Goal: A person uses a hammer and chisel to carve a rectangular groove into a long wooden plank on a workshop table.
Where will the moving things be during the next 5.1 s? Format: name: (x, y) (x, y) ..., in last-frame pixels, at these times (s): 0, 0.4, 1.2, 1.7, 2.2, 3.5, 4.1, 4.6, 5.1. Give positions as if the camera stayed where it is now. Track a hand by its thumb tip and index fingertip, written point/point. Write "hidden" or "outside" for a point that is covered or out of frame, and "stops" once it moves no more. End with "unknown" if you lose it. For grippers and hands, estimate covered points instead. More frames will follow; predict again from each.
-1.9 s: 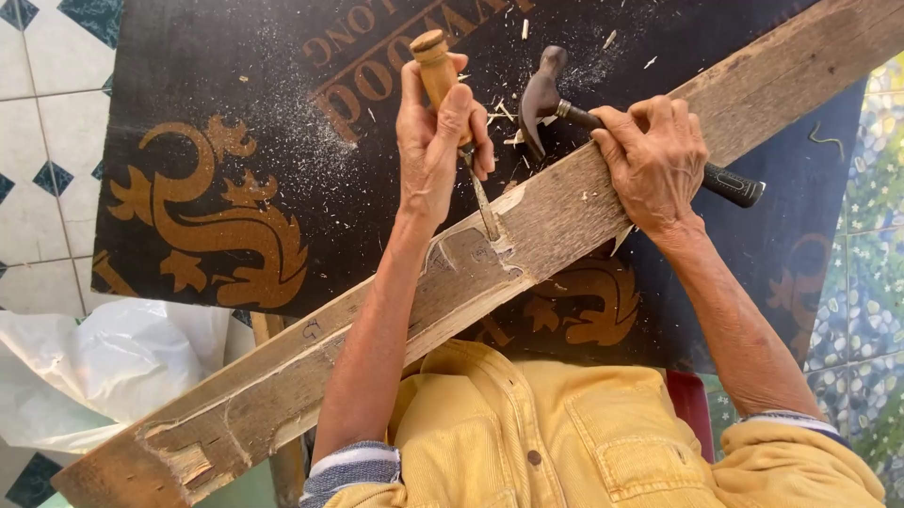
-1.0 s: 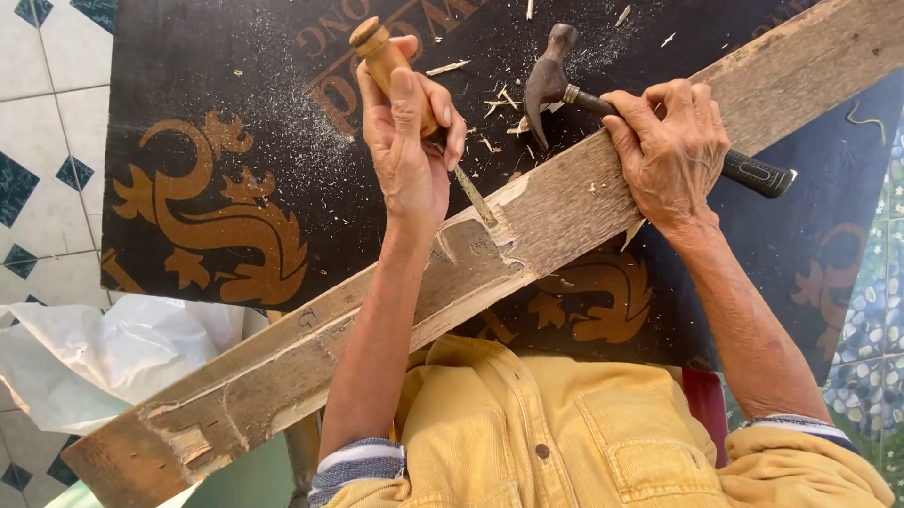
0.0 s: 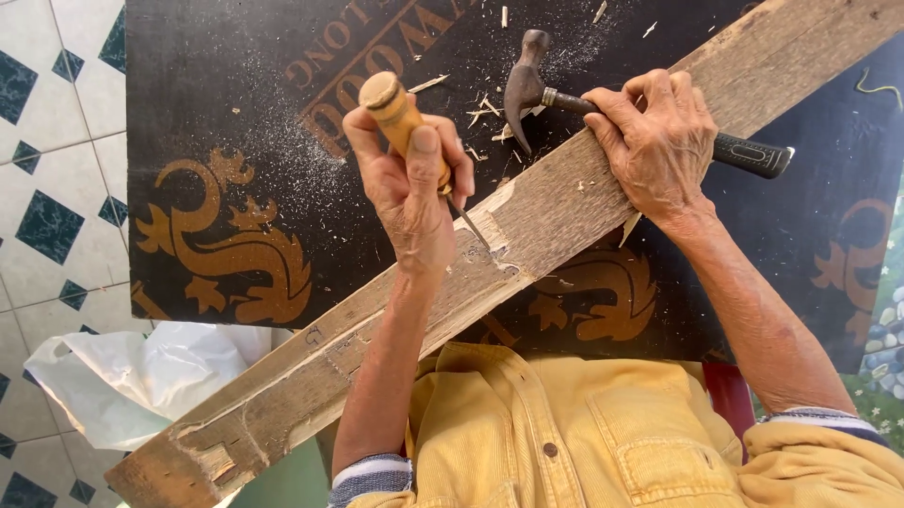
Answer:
wood-handled chisel: (435, 172) (453, 171) (460, 185) (480, 194) (479, 209) (493, 213) (486, 225) (485, 223) (463, 230)
claw hammer with black grip: (636, 121) (640, 120) (643, 120) (646, 120) (651, 104) outside (729, 253) (813, 235) (730, 199)
left hand: (426, 135)/(406, 119) (464, 153)/(433, 129) (473, 173)/(439, 146) (506, 190)/(471, 159) (513, 216)/(498, 188) (530, 230)/(514, 198) (521, 227)/(517, 203) (521, 244)/(498, 204) (497, 240)/(493, 217)
right hand: (586, 105)/(593, 91) (586, 105)/(594, 90) (585, 104)/(595, 89) (582, 101)/(595, 95) (607, 83)/(613, 79) unknown

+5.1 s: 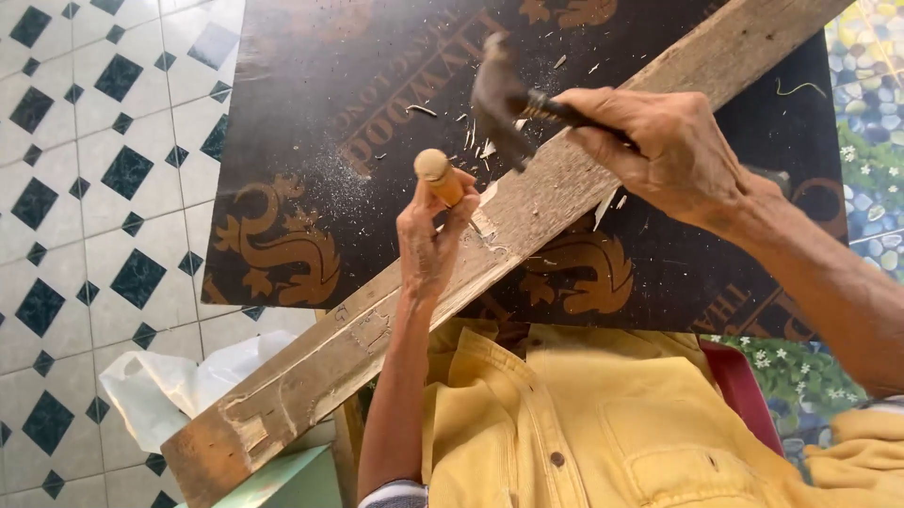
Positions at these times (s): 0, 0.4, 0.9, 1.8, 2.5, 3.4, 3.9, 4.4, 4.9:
wood-handled chisel: (449, 192) (398, 224) (449, 219) (422, 178) (426, 176) (468, 173) (472, 177) (478, 171) (399, 224)
claw hammer with black grip: (614, 130) (638, 145) (635, 151) (639, 148) (635, 150) (725, 22) (617, 115) (633, 112) (616, 117)
left hand: (474, 197)/(471, 183) (403, 222)/(406, 213) (465, 221)/(464, 201) (442, 179)/(420, 146) (446, 173)/(428, 156) (490, 177)/(477, 170) (493, 180)/(481, 174) (495, 180)/(484, 176) (413, 223)/(424, 217)
right hand: (575, 135)/(564, 97) (590, 135)/(589, 117) (588, 139)/(583, 118) (590, 139)/(579, 112) (591, 139)/(579, 115) (652, 23)/(624, 43) (620, 80)/(598, 91) (587, 120)/(556, 91) (560, 114)/(566, 98)

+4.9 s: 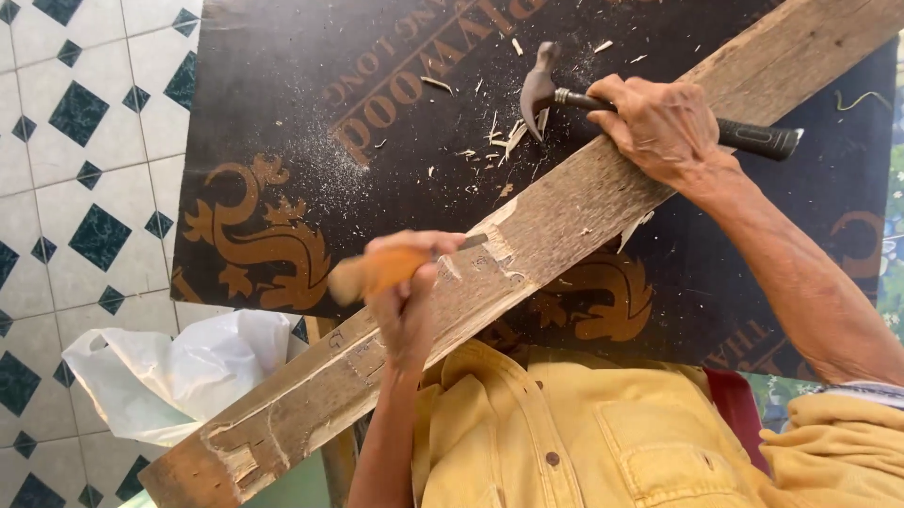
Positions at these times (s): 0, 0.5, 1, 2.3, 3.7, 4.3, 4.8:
wood-handled chisel: (407, 261) (432, 352) (409, 305) (579, 211) (576, 253) (538, 268) (580, 274)
claw hammer with black grip: (654, 119) (651, 100) stops
long carved wooden plank: (497, 265) (496, 264) (490, 244) stops
left hand: (424, 263)/(435, 251) (460, 340)/(455, 324) (427, 290)/(433, 279) (585, 229)/(599, 187) (478, 154)/(481, 165) (454, 141)/(469, 134) (385, 100)/(396, 92)
right hand: (591, 111)/(601, 93) (598, 165)/(594, 145) (586, 164)/(585, 156) (655, 174)/(611, 140) (592, 283)/(561, 240) (555, 294)/(536, 259) (594, 297)/(568, 256)

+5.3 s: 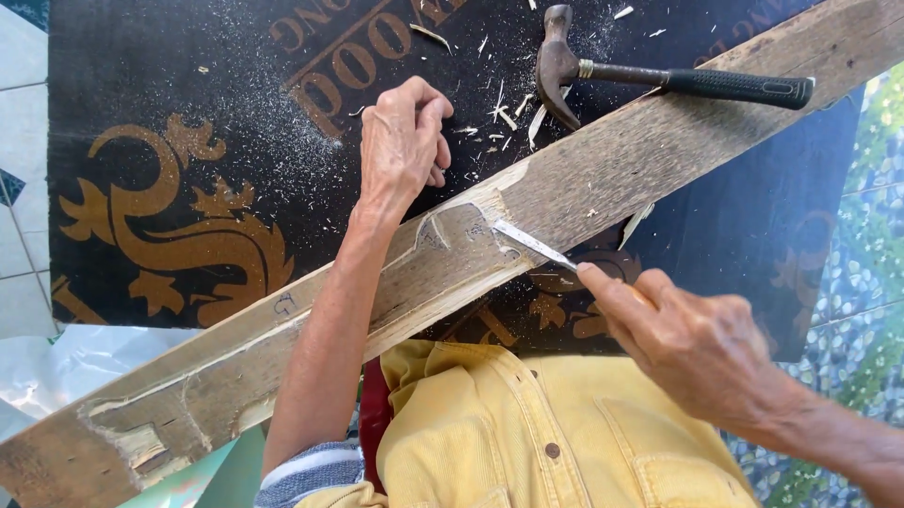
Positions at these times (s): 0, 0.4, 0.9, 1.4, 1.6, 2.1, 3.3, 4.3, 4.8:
wood-handled chisel: (597, 279) (610, 264) (635, 270) (630, 289) (540, 234) (522, 195) (521, 148) (550, 181) (544, 177)
left hand: (433, 103)/(448, 115) (404, 64)/(421, 59) (519, 244)/(553, 211) (622, 295)/(653, 266) (574, 233)/(571, 198) (556, 201)/(545, 160) (562, 130)/(505, 110) (593, 171)/(553, 141) (588, 170)/(554, 137)
right hand: (607, 311)/(590, 263) (607, 289)/(600, 249) (641, 294)/(640, 259) (740, 326)/(654, 247) (649, 112)/(664, 52) (606, 75)/(625, 56) stops

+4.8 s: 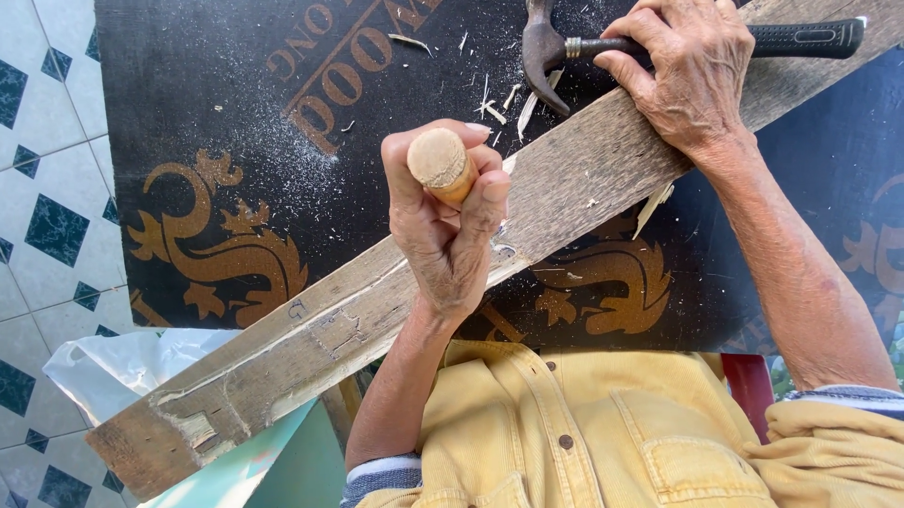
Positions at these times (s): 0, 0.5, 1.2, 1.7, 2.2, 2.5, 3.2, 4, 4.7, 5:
wood-handled chisel: (455, 188) (466, 201) (460, 203) (464, 211) (467, 201) (462, 202) (458, 165) (457, 143) (450, 139) (451, 167)
left hand: (494, 178)/(466, 146) (511, 190)/(478, 161) (503, 197)/(475, 164) (512, 203)/(481, 170) (506, 193)/(479, 163) (507, 195)/(481, 162) (454, 182)/(481, 113) (440, 122)/(469, 80) (434, 130)/(437, 67) (487, 162)/(442, 126)

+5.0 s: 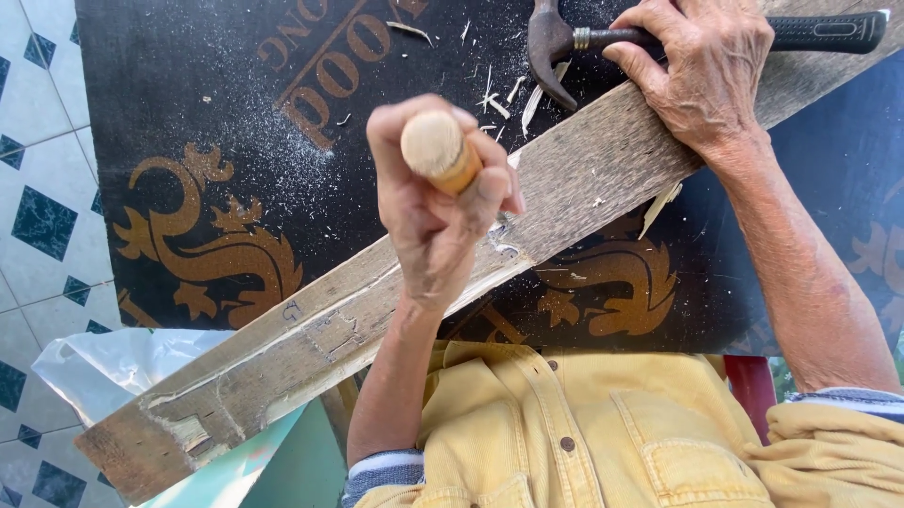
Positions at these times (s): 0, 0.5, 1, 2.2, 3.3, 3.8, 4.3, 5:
wood-handled chisel: (456, 174) (452, 207) (455, 208) (498, 212) (490, 209) (491, 198) (492, 210) (490, 198)
claw hammer with black grip: (692, 35) (692, 35) (692, 35) outside hidden outside (766, 206) outside
left hand: (496, 170)/(447, 130) (497, 200)/(435, 176) (509, 202)/(477, 171) (551, 219)/(530, 195) (542, 214)/(521, 186) (543, 214)/(523, 189) (546, 203)/(527, 200) (543, 211)/(525, 179)
right hand: (605, 38)/(623, 23) (604, 40)/(620, 24) (604, 39)/(621, 24) outside unknown

